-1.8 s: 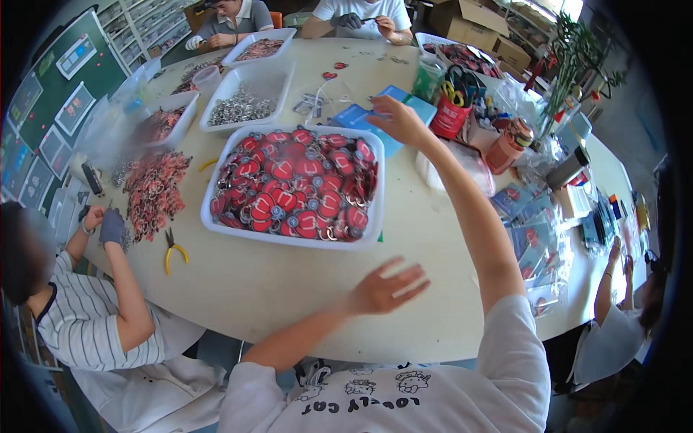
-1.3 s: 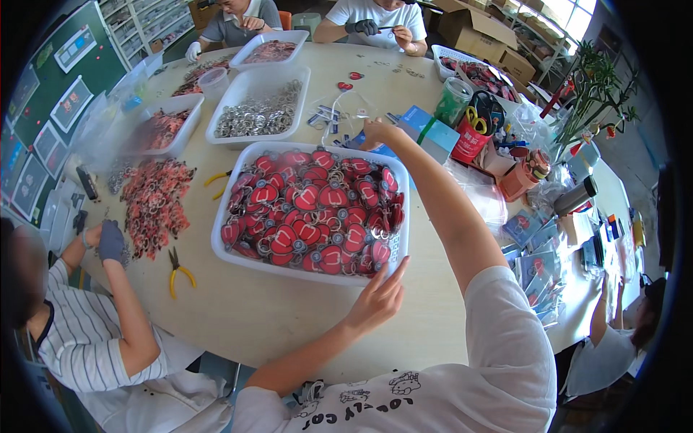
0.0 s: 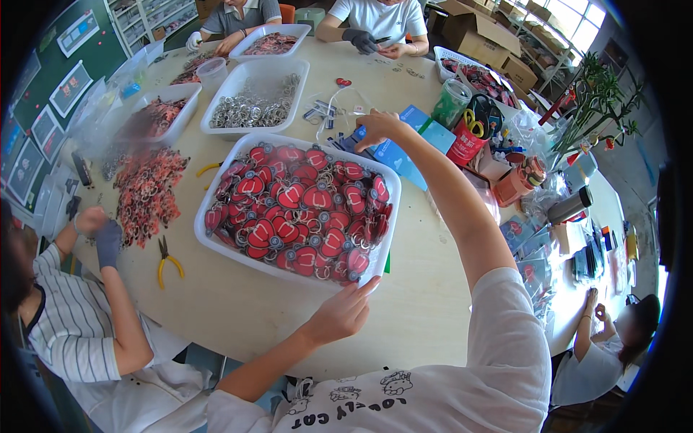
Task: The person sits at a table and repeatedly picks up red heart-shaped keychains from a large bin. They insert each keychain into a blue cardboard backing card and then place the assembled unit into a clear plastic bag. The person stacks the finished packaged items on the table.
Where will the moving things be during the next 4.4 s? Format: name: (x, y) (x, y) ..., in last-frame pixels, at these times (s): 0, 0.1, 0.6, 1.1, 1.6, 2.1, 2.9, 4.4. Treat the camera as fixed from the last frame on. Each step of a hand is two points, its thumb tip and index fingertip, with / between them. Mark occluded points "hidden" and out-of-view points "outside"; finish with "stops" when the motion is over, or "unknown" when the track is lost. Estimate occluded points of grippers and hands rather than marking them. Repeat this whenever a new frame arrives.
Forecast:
stack of blue backing cards: (379, 146) (380, 146) (383, 147) (415, 172) (476, 210) (447, 292) (440, 281) (430, 349)
left hand: (362, 302)/(359, 301) (357, 305)/(353, 305) (429, 256)/(411, 230) (416, 190)/(388, 185) (448, 227)/(449, 203) (417, 298)/(422, 274) (406, 281)/(397, 247) (372, 232)/(367, 210)
right hand: (356, 154)/(359, 127) (355, 154)/(355, 125) (354, 149)/(357, 121) (393, 156)/(408, 131) (481, 191)/(475, 182) (444, 285)/(457, 262) (446, 274)/(437, 254) (432, 272)/(429, 249)

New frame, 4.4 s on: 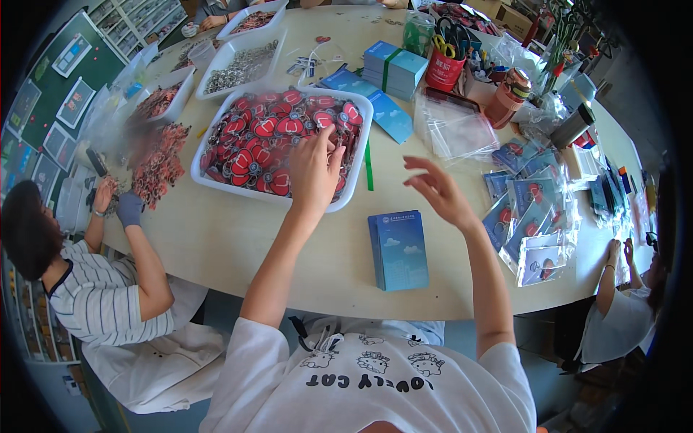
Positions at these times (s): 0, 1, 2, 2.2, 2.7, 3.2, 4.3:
blue backing card: hidden hidden (393, 248) (392, 246) (391, 238) (398, 189) (430, 188)
red heart keychain: hidden (402, 185) (445, 189) (438, 209) (433, 232) (436, 216) (447, 213)
left hand: (342, 149)/(334, 129) (389, 184)/(394, 165) (389, 239)/(371, 208) (388, 236)/(370, 208) (384, 226)/(362, 203) (394, 185)/(391, 166) (428, 180)/(428, 171)
right hand: (412, 183)/(406, 161) (420, 188)/(416, 175) (453, 179)/(439, 179) (436, 188)/(426, 192) (416, 202)/(410, 202) (433, 176)/(444, 172) (447, 169)/(450, 170)

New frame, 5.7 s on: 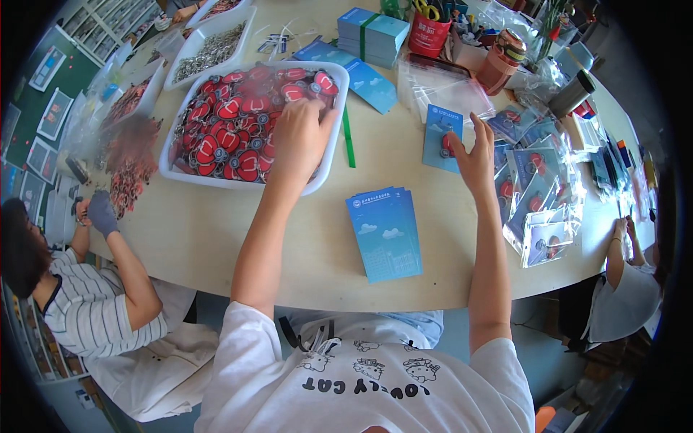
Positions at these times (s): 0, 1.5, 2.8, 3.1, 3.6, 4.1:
blue backing card: (443, 139) (457, 139) stops
blue backing card: hidden (376, 232) (446, 145) (434, 141) (440, 143) (417, 153)
red heart keychain: hidden (450, 166) (446, 189) (429, 180) (417, 182) (405, 184)
left hand: (332, 112)/(321, 109) (366, 211)/(350, 194) (441, 149)/(440, 143) (423, 138)/(420, 128) (431, 140)/(429, 129) (412, 126)/(415, 124)
right hand: (455, 132)/(472, 115) (458, 141)/(449, 131) (464, 140)/(476, 129) (444, 143)/(449, 130) (449, 150)/(455, 125) (414, 148)/(425, 127)

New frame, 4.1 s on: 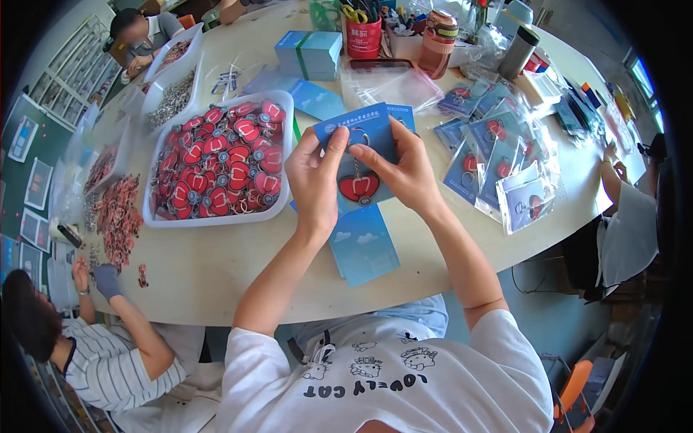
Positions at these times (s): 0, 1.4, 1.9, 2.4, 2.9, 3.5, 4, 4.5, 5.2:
blue backing card: (357, 154) (378, 137) stops
blue backing card: hidden hidden (349, 187) (321, 135) (326, 109) (363, 99) (330, 132) (372, 143) (372, 157)
red heart keychain: (358, 185) hidden (362, 143) stops
red heart keychain: hidden (348, 158) (401, 164) (418, 170) (391, 163) (428, 133) (393, 158) (374, 158) (369, 177)
left hand: (343, 130)/(347, 128) (337, 136)/(334, 133) (349, 201)/(325, 171) (303, 138)/(294, 132) (307, 124)/(298, 113) (336, 127)/(309, 85) (327, 123)/(322, 121) (363, 148)/(363, 137) (358, 145)/(361, 134)
right hand: (352, 150)/(360, 127) (363, 135)/(333, 144) (395, 121)/(386, 115) (403, 131)/(390, 111) (400, 124)/(384, 123) (423, 116)/(414, 126) (401, 147)/(385, 126) (381, 138)/(384, 145) (378, 142)/(383, 136)

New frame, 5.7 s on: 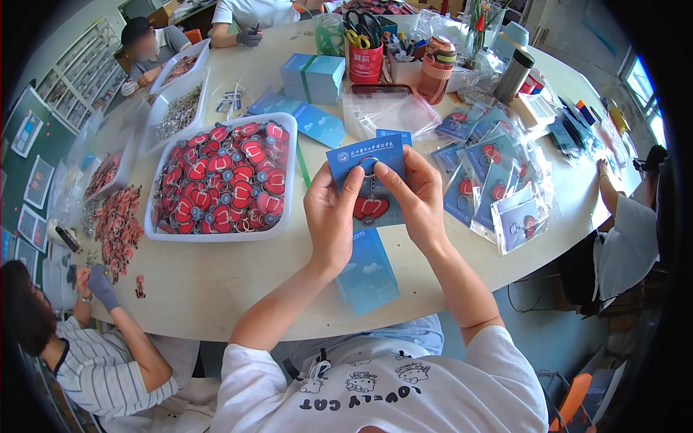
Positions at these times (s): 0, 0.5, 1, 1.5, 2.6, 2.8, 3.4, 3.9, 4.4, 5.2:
blue backing card: (369, 180) (399, 152) (383, 152) (373, 149) stops
blue backing card: hidden hidden hidden hidden (346, 248) (349, 251) (355, 159) (356, 162) (349, 163) (387, 164)
red heart keychain: (370, 207) (395, 177) (376, 152) (380, 152) (380, 152) (380, 152) hidden hidden hidden hidden
red heart keychain: hidden hidden (272, 120) (354, 171) (352, 225) (356, 225) (392, 186) (387, 193) (384, 201) (392, 174)
left hand: (356, 168)/(360, 155) (309, 140)/(295, 121) (272, 113)/(267, 114) (359, 183)/(348, 170) (323, 237)/(311, 243) (323, 241)/(315, 233) (328, 147)/(333, 136) (345, 157)/(342, 144) (339, 156)/(335, 155) (278, 147)/(263, 145)
right hand: (379, 165)/(377, 159) (403, 137)/(405, 120) (383, 147)/(388, 123) (374, 144)/(356, 149) (356, 227)/(354, 229) (359, 219)/(356, 227) (369, 142)/(362, 142) (370, 145)/(377, 141) (360, 160)/(371, 146) (392, 155)/(402, 138)

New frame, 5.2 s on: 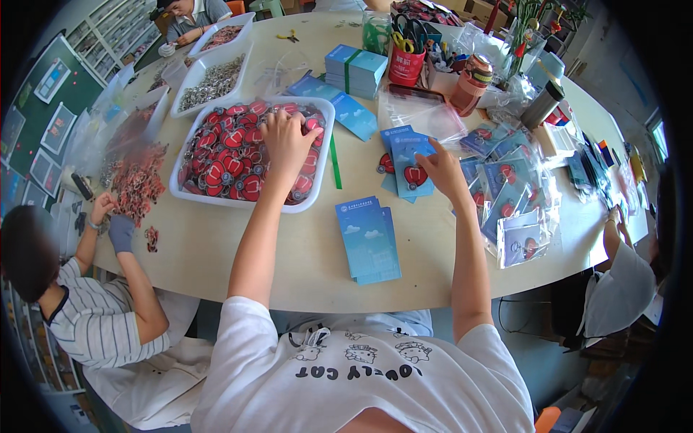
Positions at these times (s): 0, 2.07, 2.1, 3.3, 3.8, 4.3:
blue backing card: hidden (377, 236) (378, 236) (420, 168) (423, 162) (423, 162)
red heart keychain: hidden (398, 257) (395, 256) (409, 177) hidden hidden
left hand: (315, 129)/(301, 125) (369, 221)/(360, 204) (371, 222)/(363, 205) (304, 176)/(287, 169) (300, 174)/(289, 173) (291, 166)/(282, 164)
right hand: (418, 157)/(430, 143) (392, 226)/(395, 219) (391, 222)/(395, 215) (428, 153)/(455, 127) (396, 194)/(365, 173) (397, 200)/(370, 177)

